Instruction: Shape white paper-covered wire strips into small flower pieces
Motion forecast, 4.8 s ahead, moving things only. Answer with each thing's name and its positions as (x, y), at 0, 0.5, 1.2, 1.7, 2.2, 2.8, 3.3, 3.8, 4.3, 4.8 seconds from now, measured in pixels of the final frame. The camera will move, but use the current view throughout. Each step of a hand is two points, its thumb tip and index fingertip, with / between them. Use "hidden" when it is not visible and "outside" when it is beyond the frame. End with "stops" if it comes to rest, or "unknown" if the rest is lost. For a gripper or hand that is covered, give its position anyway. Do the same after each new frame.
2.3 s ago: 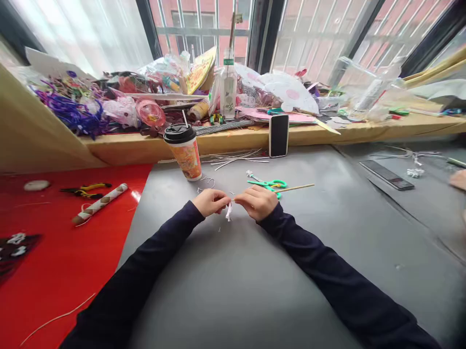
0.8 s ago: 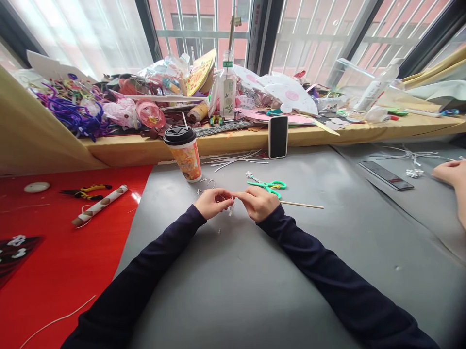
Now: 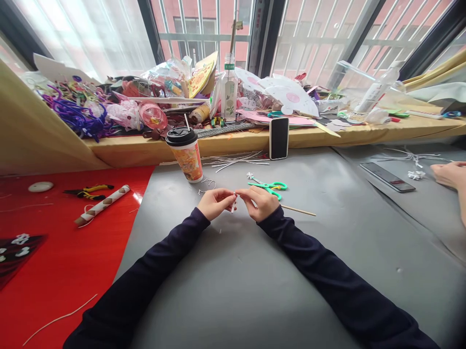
white wire flower piece: (234, 204) (228, 210) (228, 211) (218, 198) (214, 195) (224, 207) (228, 212) (226, 213) (228, 210) (227, 209)
thin wooden stick: (281, 206) (278, 208) (276, 209) (253, 185) (252, 170) (278, 210) (272, 203) (272, 202) (274, 205) (274, 208)
left hand: (238, 198)/(237, 198) (233, 198)/(233, 204) (233, 200)/(233, 206) (220, 189)/(221, 194) (214, 184)/(216, 188) (230, 197)/(230, 202) (231, 203)/(229, 209) (231, 205)/(230, 210) (230, 200)/(231, 206) (233, 201)/(233, 202)
right hand: (244, 196)/(237, 192) (239, 201)/(233, 198) (238, 203)/(231, 201) (264, 183)/(258, 179) (239, 190)/(238, 191) (238, 201)/(231, 196) (236, 205)/(232, 202) (235, 206)/(233, 205) (236, 202)/(233, 200) (239, 200)/(231, 196)

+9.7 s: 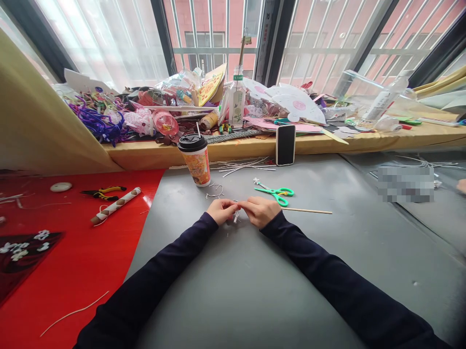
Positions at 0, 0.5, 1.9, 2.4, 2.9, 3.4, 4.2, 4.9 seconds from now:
thin wooden stick: (285, 208) (285, 207) (283, 192) (287, 194) (289, 193) (289, 198) (289, 198) (285, 199)
right hand: (245, 206)/(238, 204) (247, 208)/(240, 207) (246, 209)/(248, 204) (246, 210)/(249, 206) (248, 207)/(251, 203) (250, 205)/(248, 201) (248, 207)/(246, 202) (245, 212)/(245, 209)

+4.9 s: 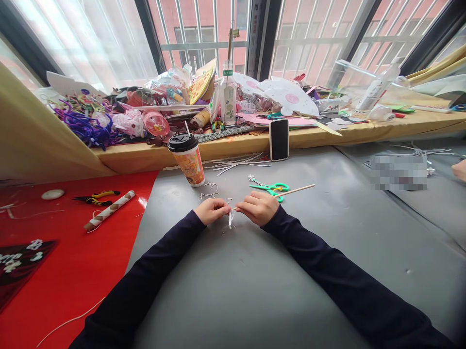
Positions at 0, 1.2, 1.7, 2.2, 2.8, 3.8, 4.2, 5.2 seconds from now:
thin wooden stick: (277, 196) (279, 198) (280, 199) (281, 198) (283, 199) (281, 207) (276, 209) (278, 206)
left hand: (232, 209)/(229, 216) (231, 209)/(229, 214) (231, 209)/(230, 214) (231, 210)/(230, 213) (231, 207)/(232, 208) (230, 205)/(231, 204) (232, 207)/(232, 210) (233, 207)/(234, 210)
right hand: (239, 211)/(239, 207) (238, 211)/(239, 208) (238, 211)/(239, 209) (239, 212)/(239, 209) (241, 207)/(239, 204) (240, 206)/(238, 202) (238, 209)/(229, 203) (239, 208)/(230, 203)

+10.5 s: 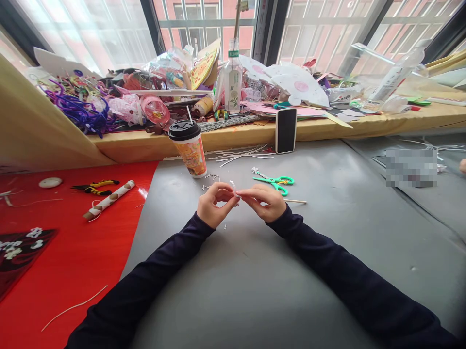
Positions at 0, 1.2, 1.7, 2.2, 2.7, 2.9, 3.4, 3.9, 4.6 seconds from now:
left hand: (242, 200)/(233, 192) (241, 198)/(224, 199) (240, 203)/(234, 194) (241, 202)/(235, 194) (239, 200)/(242, 200) (238, 200)/(241, 199) (237, 199)/(241, 200) (234, 195)/(237, 194) (235, 195)/(235, 194)
right hand: (246, 199)/(237, 193) (249, 198)/(241, 188) (246, 203)/(241, 196) (247, 199)/(242, 195) (244, 202)/(241, 198) (243, 201)/(240, 198) (243, 200)/(234, 192) (241, 200)/(236, 187) (232, 192)/(237, 194)

